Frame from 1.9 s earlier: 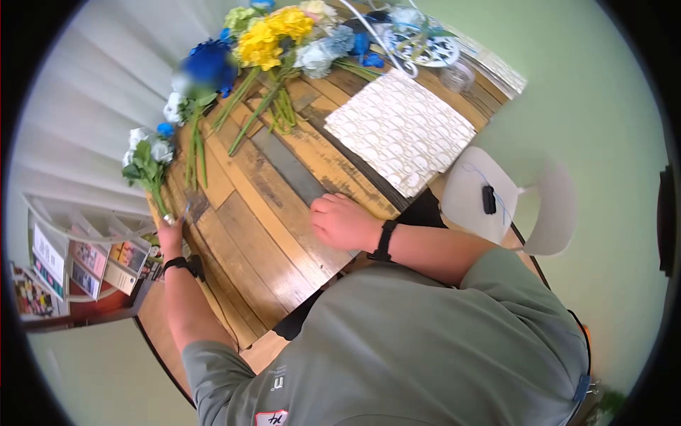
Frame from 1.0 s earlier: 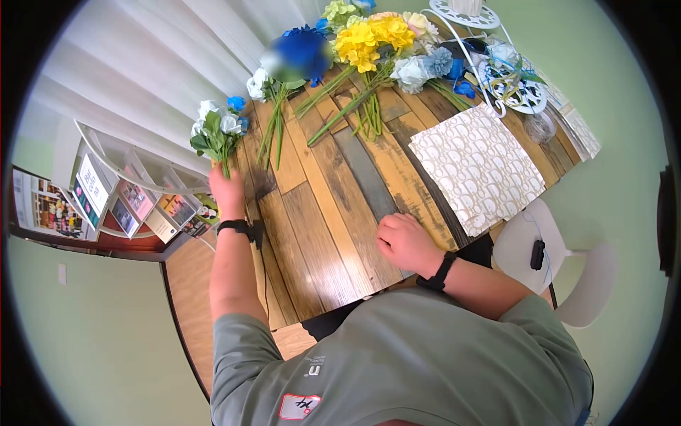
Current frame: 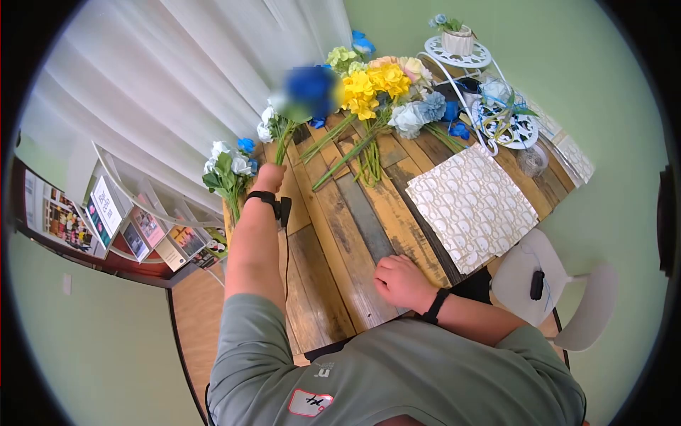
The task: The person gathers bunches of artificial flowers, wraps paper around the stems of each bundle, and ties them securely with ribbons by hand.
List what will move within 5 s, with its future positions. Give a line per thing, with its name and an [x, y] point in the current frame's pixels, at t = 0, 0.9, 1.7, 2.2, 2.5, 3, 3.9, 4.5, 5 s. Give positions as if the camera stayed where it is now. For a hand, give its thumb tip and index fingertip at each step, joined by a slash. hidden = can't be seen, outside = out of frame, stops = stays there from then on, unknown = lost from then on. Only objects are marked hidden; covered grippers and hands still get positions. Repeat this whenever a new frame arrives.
bunch of blue hydrangeas and pale roses: [293, 115] [320, 160] [252, 193] [271, 187] [295, 203] [286, 180] [300, 180] [291, 196] [277, 207]
left hand: [286, 170]/[281, 176] [359, 285]/[356, 289] [320, 247]/[300, 213] [343, 251]/[324, 226] [364, 252]/[354, 235] [352, 240]/[344, 231] [328, 230]/[335, 237] [305, 252]/[307, 261] [293, 241]/[296, 250]
right hand: [379, 280]/[381, 280] [335, 256]/[321, 223] [304, 247]/[300, 234] [322, 261]/[317, 238] [339, 271]/[334, 256] [337, 266]/[335, 244] [335, 275]/[333, 273] [324, 260]/[323, 247] [327, 267]/[321, 253]

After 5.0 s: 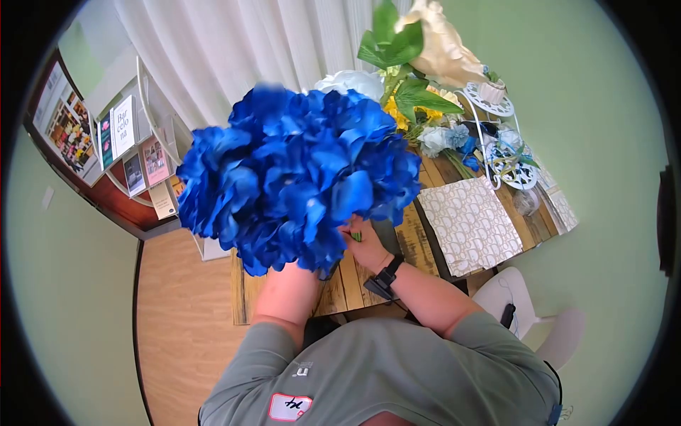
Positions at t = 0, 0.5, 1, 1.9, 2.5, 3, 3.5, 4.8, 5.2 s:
bunch of blue hydrangeas and pale roses: [330, 160] [327, 164] [350, 146] [303, 151] [309, 153] [313, 149] [295, 147] [237, 135] [264, 131]
patterned wrapping paper sheet with tan back: [469, 225] [469, 225] [469, 225] [469, 225] [462, 219] [463, 221] [469, 213] [361, 243] [359, 247]
left hand: [334, 193]/[332, 204] [341, 186]/[339, 197] [358, 183]/[356, 194] [314, 195]/[314, 203] [323, 192]/[322, 207] [324, 185]/[318, 199] [319, 183]/[320, 205] [250, 171]/[265, 182] [279, 161]/[292, 174]
right hand: [340, 237]/[339, 222] [343, 238]/[342, 232] [341, 233]/[340, 228] [433, 240]/[442, 228] [446, 240]/[450, 236] [457, 231]/[460, 236] [483, 197]/[484, 202] [414, 224]/[417, 231] [410, 224]/[414, 215]

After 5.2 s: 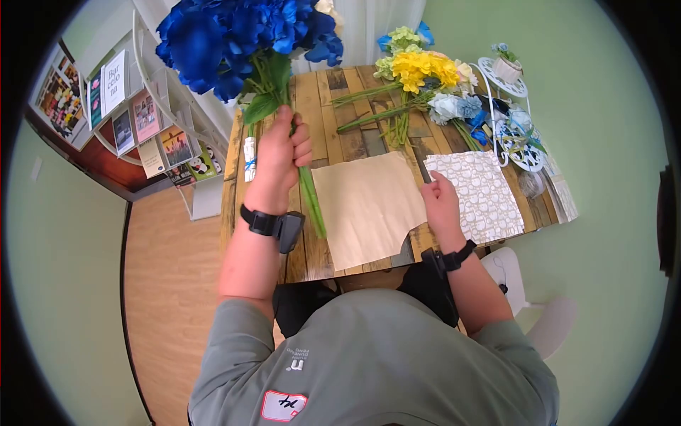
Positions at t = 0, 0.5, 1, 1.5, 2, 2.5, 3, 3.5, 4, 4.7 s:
bunch of blue hydrangeas and pale roses: [271, 72] [308, 72] [308, 73] [320, 114] [315, 117] stops
patterned wrapping paper sheet with tan back: [368, 209] [368, 209] [368, 209] [368, 209] [371, 203] [373, 197] [374, 191] [375, 177] [374, 167] [377, 183]
left hand: [286, 106]/[299, 121] [323, 102]/[338, 117] [319, 96]/[333, 110] [308, 162]/[305, 170] [330, 176]/[332, 177] [324, 166]/[337, 165] [331, 153]/[346, 158] [335, 152]/[348, 154] [336, 143]/[352, 142] [337, 147]/[350, 146]
right hand: [419, 189]/[423, 179] [340, 203]/[344, 204] [334, 186]/[338, 191] [343, 192]/[346, 199] [337, 191]/[340, 193] [331, 190]/[332, 192] [331, 190]/[331, 193] [352, 212]/[350, 210] [405, 219]/[399, 217] [390, 240]/[390, 250]

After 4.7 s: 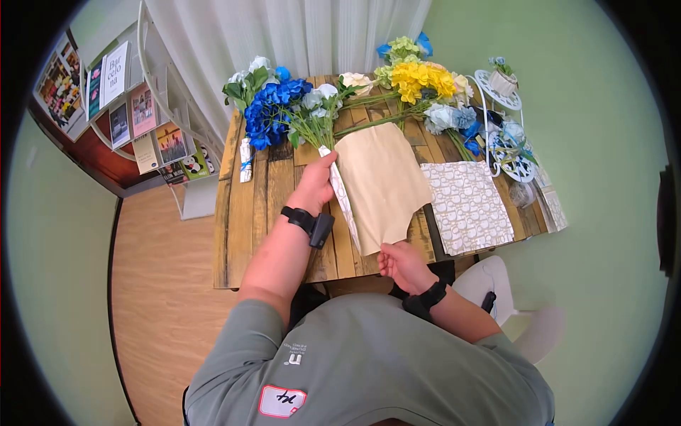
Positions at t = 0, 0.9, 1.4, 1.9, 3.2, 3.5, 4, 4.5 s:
bunch of blue hydrangeas and pale roses: [312, 122] [308, 126] [305, 122] [308, 128] [326, 72] [335, 48] [321, 60] [360, 52]
patterned wrapping paper sheet with tan back: [377, 187] [347, 209] [339, 206] [355, 207] [339, 213] [339, 207] [390, 199] [338, 205]
left hand: [335, 152]/[347, 152] [325, 165]/[339, 164] [320, 158]/[335, 156] [327, 171]/[337, 169] [340, 140]/[353, 146] [345, 134]/[365, 140] [360, 132]/[377, 134] [351, 136]/[371, 130]
right hand: [384, 245]/[384, 254] [382, 174]/[380, 182] [363, 171]/[353, 179] [377, 172]/[370, 165] [345, 186]/[337, 177] [355, 179]/[340, 167] [374, 185]/[357, 199] [355, 199]/[346, 181]

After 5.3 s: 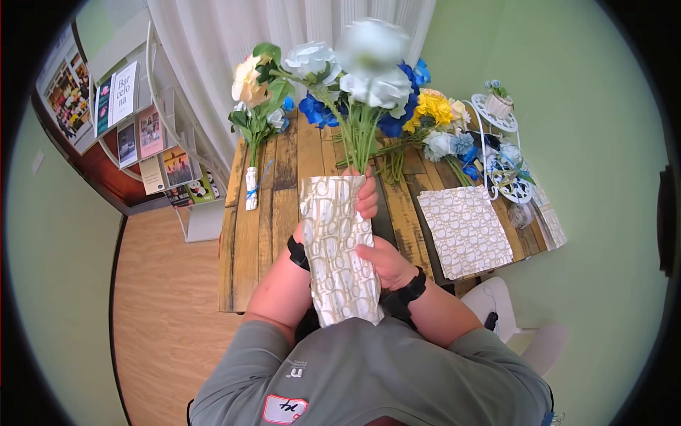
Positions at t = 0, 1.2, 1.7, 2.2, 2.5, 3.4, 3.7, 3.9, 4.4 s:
bunch of blue hydrangeas and pale roses: [351, 106] [333, 111] [319, 114] [329, 115] [322, 123] [318, 115] [325, 116] [328, 111] [324, 117]
patterned wrapping paper sheet with tan back: [340, 248] [355, 238] [366, 255] [369, 240] [362, 228] [347, 228] stops
left hand: [348, 168]/[363, 178] [359, 171]/[370, 170] [342, 172]/[362, 172] [355, 168]/[353, 172] [343, 164]/[342, 163] [338, 156]/[334, 161] [341, 156]/[342, 158] [332, 153]/[341, 156] [343, 160]/[349, 158]
right hand: [356, 244]/[336, 239] [351, 240]/[348, 227] [357, 252]/[358, 259] [389, 221]/[371, 215] [377, 236]/[383, 233] [352, 213]/[349, 203] [339, 220]/[338, 203] [341, 216]/[337, 207] [342, 220]/[337, 210]

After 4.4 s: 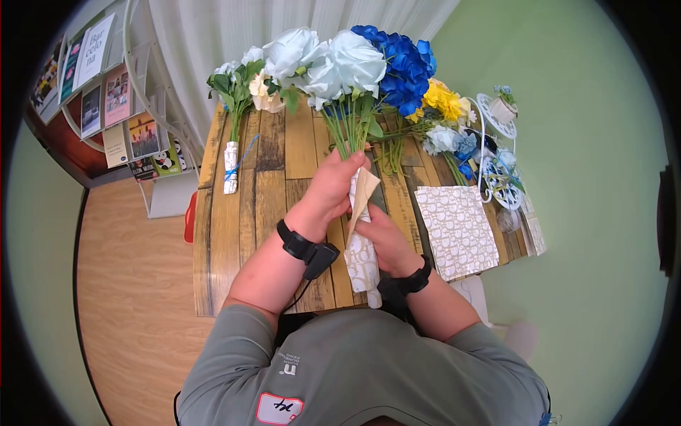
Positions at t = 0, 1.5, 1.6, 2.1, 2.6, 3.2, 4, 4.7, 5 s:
bunch of blue hydrangeas and pale roses: [346, 96] [398, 80] [400, 79] [381, 72] [345, 69] [346, 81] [349, 88] [328, 100] [333, 124]
patterned wrapping paper sheet with tan back: [362, 236] [367, 215] [367, 214] [369, 196] [357, 212] [350, 218] [352, 211] [341, 221] [343, 224]
left hand: [361, 151]/[367, 149] [371, 159]/[374, 163] [369, 159]/[371, 161] [380, 167]/[371, 150] [363, 152]/[357, 151] [358, 151]/[350, 155] [359, 153]/[352, 160] [339, 146]/[333, 155] [338, 152]/[342, 157]
right hand: [355, 223]/[346, 208] [362, 203]/[366, 188] [363, 202]/[367, 186] [361, 189]/[367, 175] [343, 216]/[351, 197] [346, 256]/[343, 260] [363, 251]/[360, 233] [357, 272]/[352, 271] [361, 270]/[347, 266]

